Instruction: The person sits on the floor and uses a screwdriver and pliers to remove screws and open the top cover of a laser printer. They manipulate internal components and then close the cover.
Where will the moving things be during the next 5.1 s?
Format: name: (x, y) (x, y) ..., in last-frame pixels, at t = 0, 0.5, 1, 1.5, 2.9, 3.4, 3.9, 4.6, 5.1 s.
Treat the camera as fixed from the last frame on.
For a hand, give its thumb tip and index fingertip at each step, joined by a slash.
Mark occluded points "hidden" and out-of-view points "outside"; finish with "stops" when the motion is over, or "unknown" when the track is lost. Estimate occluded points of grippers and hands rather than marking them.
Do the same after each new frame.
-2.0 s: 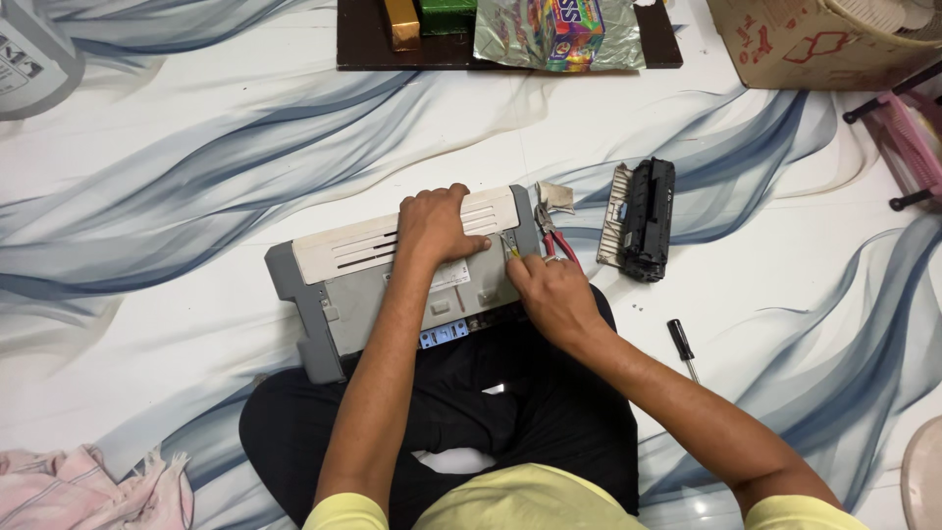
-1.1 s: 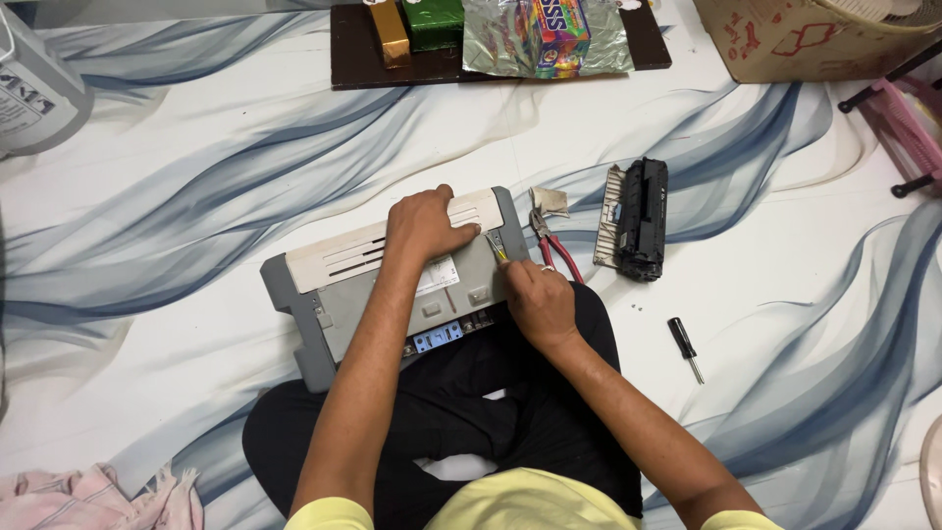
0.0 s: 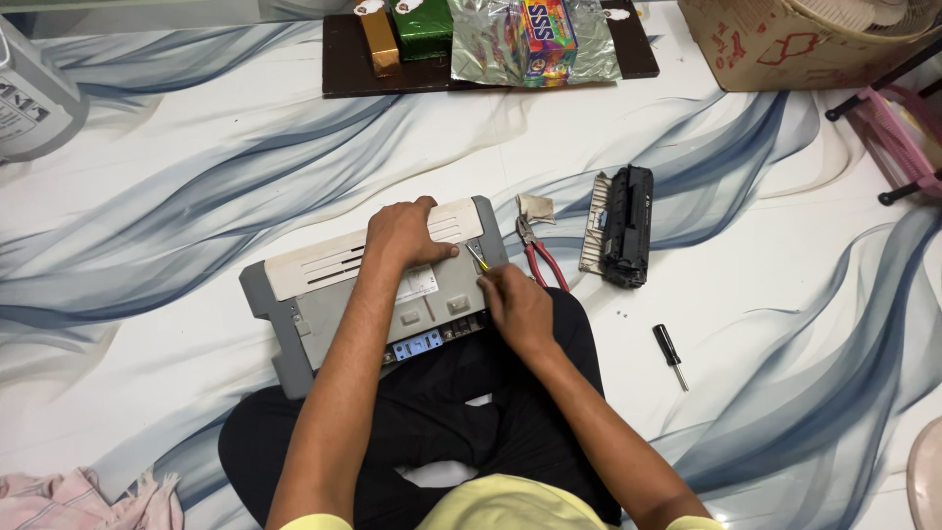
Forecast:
yellow-handled screwdriver: (483, 266) (493, 216) (486, 214) (487, 248) (502, 193) (517, 210) (510, 257) stops
left hand: (453, 258)/(429, 211) (452, 258)/(428, 211) (451, 259)/(426, 213) (451, 258)/(426, 210) (447, 239)/(425, 208) (450, 251)/(424, 209) (451, 238)/(422, 213) (452, 231)/(426, 209) (302, 232)/(297, 246)
right hand: (482, 282)/(492, 278) (478, 237)/(477, 192) (477, 231)/(467, 194) (472, 261)/(473, 237) (488, 197)/(486, 193) (504, 211)/(500, 204) (485, 268)/(504, 243) stops

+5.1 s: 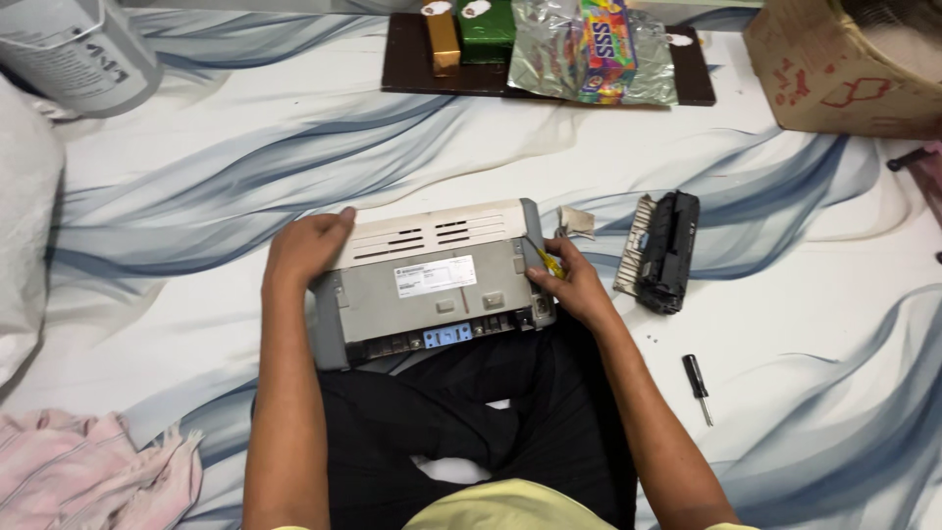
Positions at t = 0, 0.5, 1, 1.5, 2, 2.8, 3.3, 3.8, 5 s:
grey and beige laser printer: (430, 283) (425, 284) (431, 285) (429, 286) (426, 268) (431, 267) (402, 269) (406, 266) (387, 253)
yellow-handled screwdriver: (549, 264) (550, 264) (552, 272) (552, 290) (550, 264) (519, 188) (469, 167) (403, 205) (316, 273)
left hand: (353, 215)/(344, 228) (314, 273)/(307, 230) (311, 251)/(313, 235) (310, 246)/(324, 238) (296, 253)/(308, 236) (349, 314)/(333, 308) (329, 315)/(306, 316) (336, 294)/(305, 262) (291, 253)/(292, 245)
right hand: (530, 272)/(542, 246) (528, 272)/(542, 245) (538, 276)/(551, 252) (525, 300)/(548, 264) (523, 286)/(548, 239) (500, 182)/(504, 183) (459, 168)/(469, 175) (412, 211)/(408, 199) (371, 364)/(370, 357)

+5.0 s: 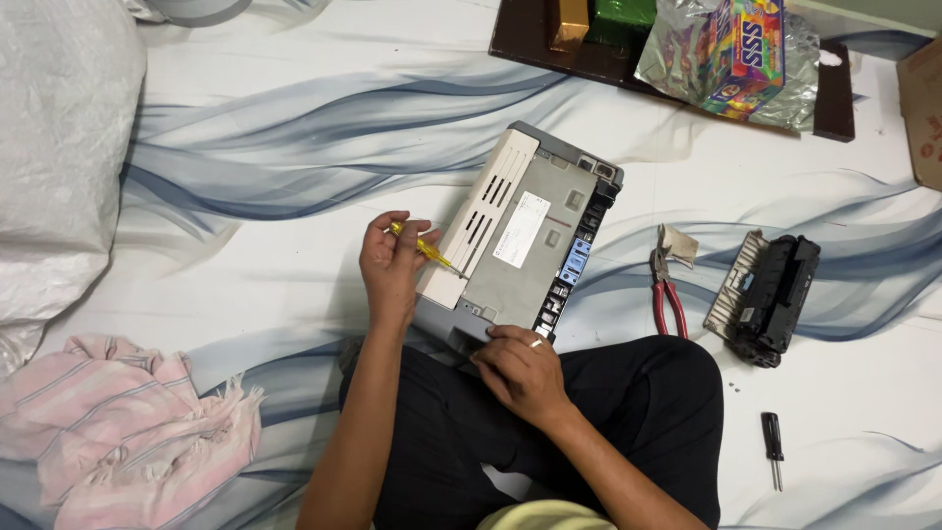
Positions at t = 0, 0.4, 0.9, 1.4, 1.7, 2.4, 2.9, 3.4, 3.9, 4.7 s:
yellow-handled screwdriver: (428, 250) (435, 253) (455, 257) (429, 252) (449, 250) (448, 257) (447, 262) (426, 255) (446, 268) (439, 279)
left hand: (409, 225)/(407, 215) (427, 231)/(429, 209) (465, 259)/(475, 251) (413, 224)/(415, 226) (459, 252)/(464, 240) (496, 286)/(510, 268) (443, 246)/(445, 246) (412, 226)/(412, 227) (452, 257)/(456, 248) (435, 268)/(445, 258)

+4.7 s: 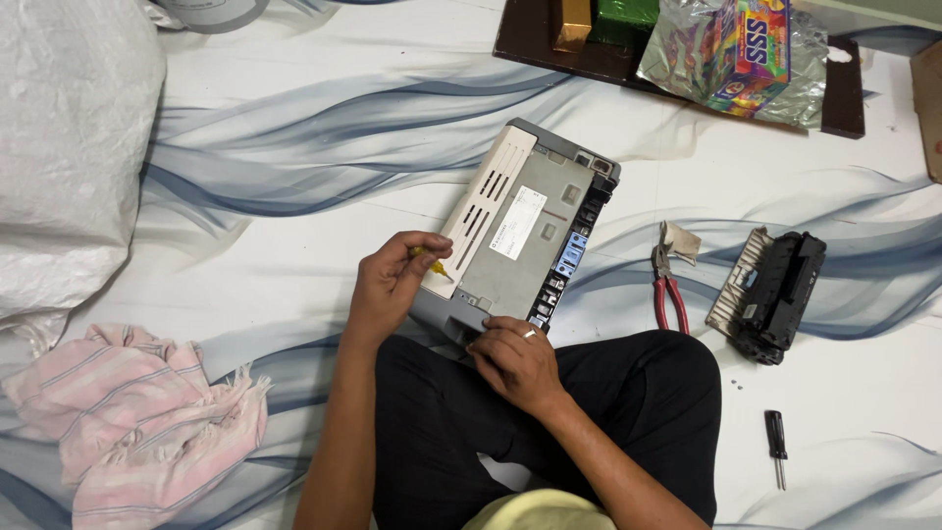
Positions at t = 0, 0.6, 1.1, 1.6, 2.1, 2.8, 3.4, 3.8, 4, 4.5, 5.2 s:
yellow-handled screwdriver: (434, 264) (426, 253) (416, 255) (416, 256) (413, 254) (415, 256) (408, 257) (415, 265) (416, 267) (418, 264) (412, 269)
left hand: (430, 253)/(440, 244) (421, 232)/(426, 225) (401, 236)/(408, 232) (400, 237)/(405, 241) (396, 234)/(405, 239) (399, 244)/(401, 244) (390, 241)/(396, 243) (402, 245)/(399, 254) (411, 237)/(399, 258) (412, 234)/(400, 253) (409, 240)/(392, 265)
right hand: (475, 352)/(476, 348) (472, 353)/(476, 348) (471, 354)/(475, 347) (472, 354)/(476, 348) (496, 283)/(490, 267) (468, 269)/(459, 262) (468, 268)/(459, 263) (465, 270)/(458, 264) stops

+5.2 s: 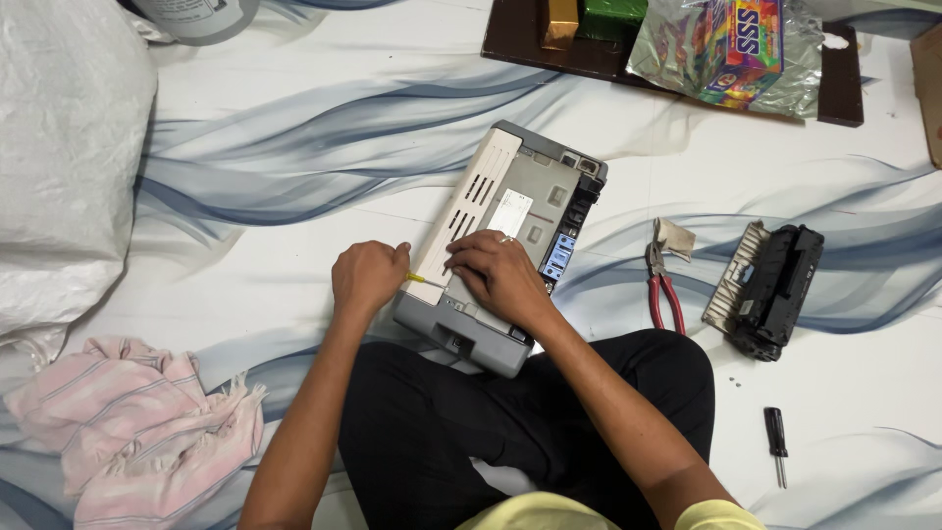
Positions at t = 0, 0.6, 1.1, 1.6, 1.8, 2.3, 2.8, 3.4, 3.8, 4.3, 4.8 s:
left hand: (408, 248)/(393, 274) (417, 234)/(402, 257) (415, 238)/(400, 263) (411, 238)/(396, 265) (409, 240)/(395, 268) (422, 235)/(405, 258) (420, 237)/(402, 259) (414, 243)/(398, 273) (415, 240)/(400, 267) (422, 241)/(403, 266) (428, 239)/(411, 259)
right hand: (458, 271)/(454, 267) (458, 273)/(452, 267) (459, 273)/(452, 268) (446, 271)/(428, 238) (444, 270)/(426, 240) (445, 272)/(428, 243) (445, 274)/(425, 242) (444, 275)/(427, 243) (443, 275)/(425, 241) (445, 273)/(428, 243) (445, 273)/(432, 244)

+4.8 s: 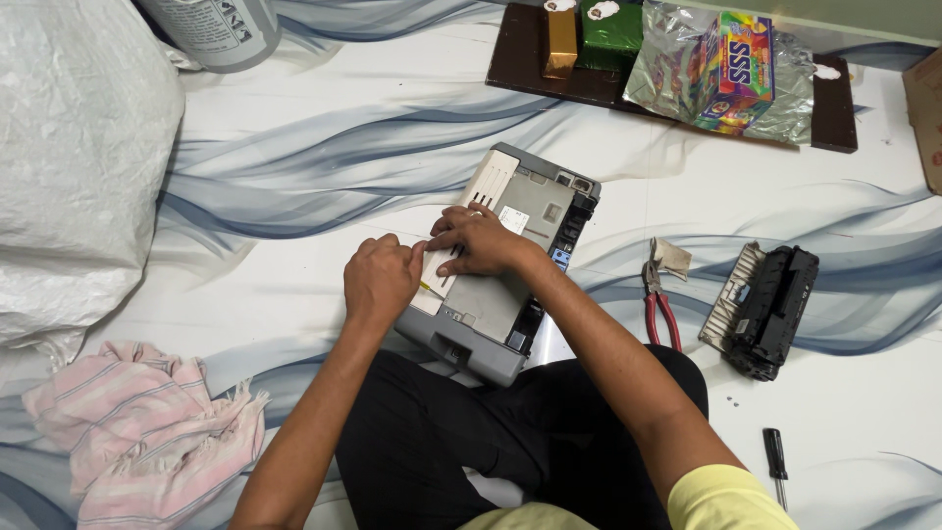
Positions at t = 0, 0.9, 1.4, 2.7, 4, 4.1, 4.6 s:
yellow-handled screwdriver: (422, 284) (431, 285) (437, 289) (411, 271) (395, 267) stops
left hand: (424, 246)/(408, 265) (433, 246)/(415, 263) (440, 245)/(416, 262) (409, 235)/(404, 239) (383, 249)/(402, 266) (385, 248)/(404, 267) (377, 247)/(399, 267)
right hand: (442, 280)/(430, 253) (435, 269)/(432, 257) (439, 266)/(435, 259) (431, 267)/(426, 254) (457, 299)/(424, 254) stops

